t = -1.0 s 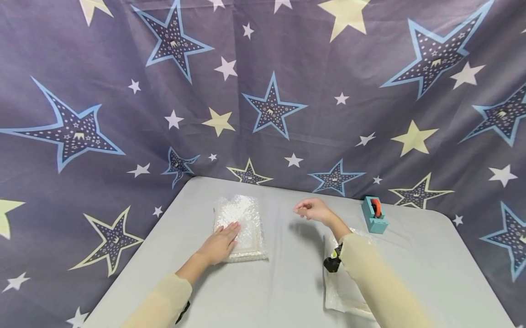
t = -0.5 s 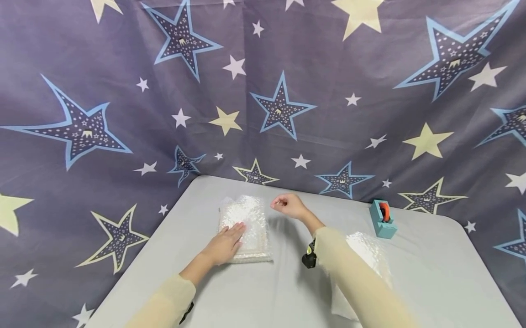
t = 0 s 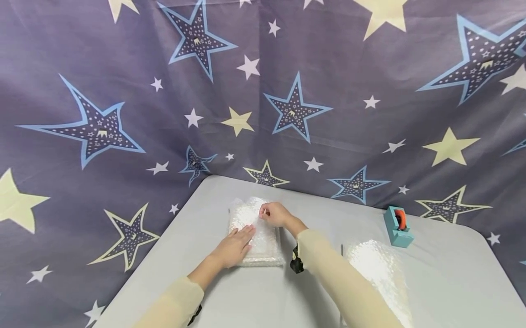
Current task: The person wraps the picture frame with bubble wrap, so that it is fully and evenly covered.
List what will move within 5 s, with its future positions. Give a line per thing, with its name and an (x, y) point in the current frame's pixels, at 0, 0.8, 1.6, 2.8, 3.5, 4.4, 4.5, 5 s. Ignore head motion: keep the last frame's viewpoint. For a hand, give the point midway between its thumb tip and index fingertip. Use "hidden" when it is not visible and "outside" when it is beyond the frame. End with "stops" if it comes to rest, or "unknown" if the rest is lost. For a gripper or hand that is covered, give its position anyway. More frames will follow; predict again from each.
right hand: (256, 216) (254, 221) (259, 219) (261, 226) (259, 229) (254, 228) (255, 228) (262, 226)

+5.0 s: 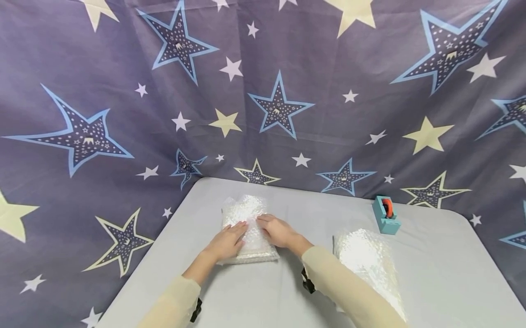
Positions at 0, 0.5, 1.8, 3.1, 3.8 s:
bubble-wrapped picture frame: (248, 231) (248, 231) (246, 230) (287, 226) (288, 233)
left hand: (241, 231) (244, 224) (216, 224) (256, 220) (259, 229)
right hand: (254, 224) (252, 223) (270, 222) (305, 232) (307, 236)

